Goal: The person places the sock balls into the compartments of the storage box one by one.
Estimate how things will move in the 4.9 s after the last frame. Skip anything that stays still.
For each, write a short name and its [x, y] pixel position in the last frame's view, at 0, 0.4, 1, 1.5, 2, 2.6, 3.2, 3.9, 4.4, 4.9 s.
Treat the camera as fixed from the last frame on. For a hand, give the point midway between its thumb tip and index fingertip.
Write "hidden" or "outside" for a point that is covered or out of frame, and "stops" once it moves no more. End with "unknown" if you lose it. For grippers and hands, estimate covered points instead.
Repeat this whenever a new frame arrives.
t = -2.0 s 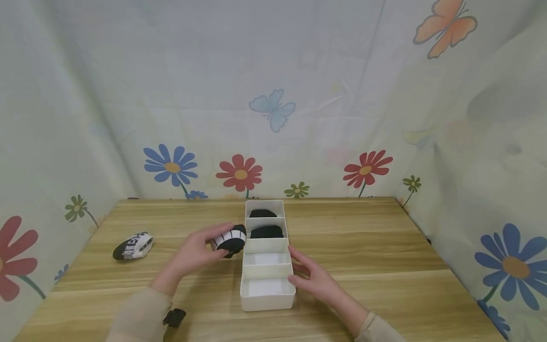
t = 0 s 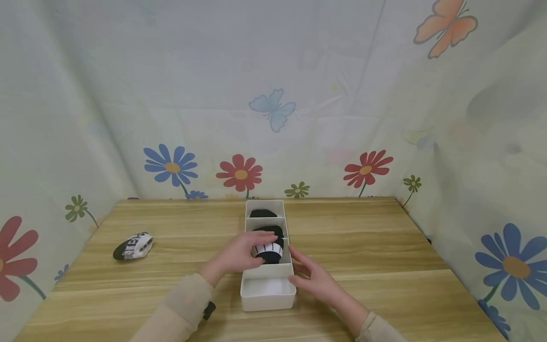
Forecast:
left hand: [266, 246] [266, 247] [255, 233] [241, 225] [225, 224] [198, 220] [169, 218] [144, 218] [135, 221] [135, 230]

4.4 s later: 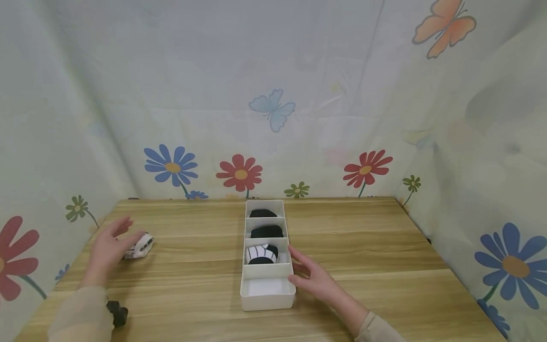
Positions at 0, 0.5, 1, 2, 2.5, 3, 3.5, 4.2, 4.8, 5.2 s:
black and white lettered sock ball: [136, 247] [136, 247] [135, 246] [136, 247] [143, 247] [160, 243] [183, 237] [207, 237] [228, 242] [243, 249]
left hand: [135, 221] [135, 230] [139, 234] [139, 240] [147, 240] [164, 236] [185, 230] [207, 231] [229, 235] [242, 241]

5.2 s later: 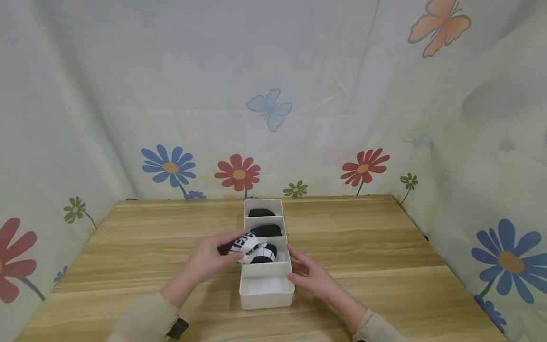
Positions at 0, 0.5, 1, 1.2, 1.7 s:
black and white lettered sock ball: [241, 247] [256, 255] [264, 264] [266, 270] [266, 280]
left hand: [241, 240] [255, 248] [264, 260] [266, 265] [270, 272]

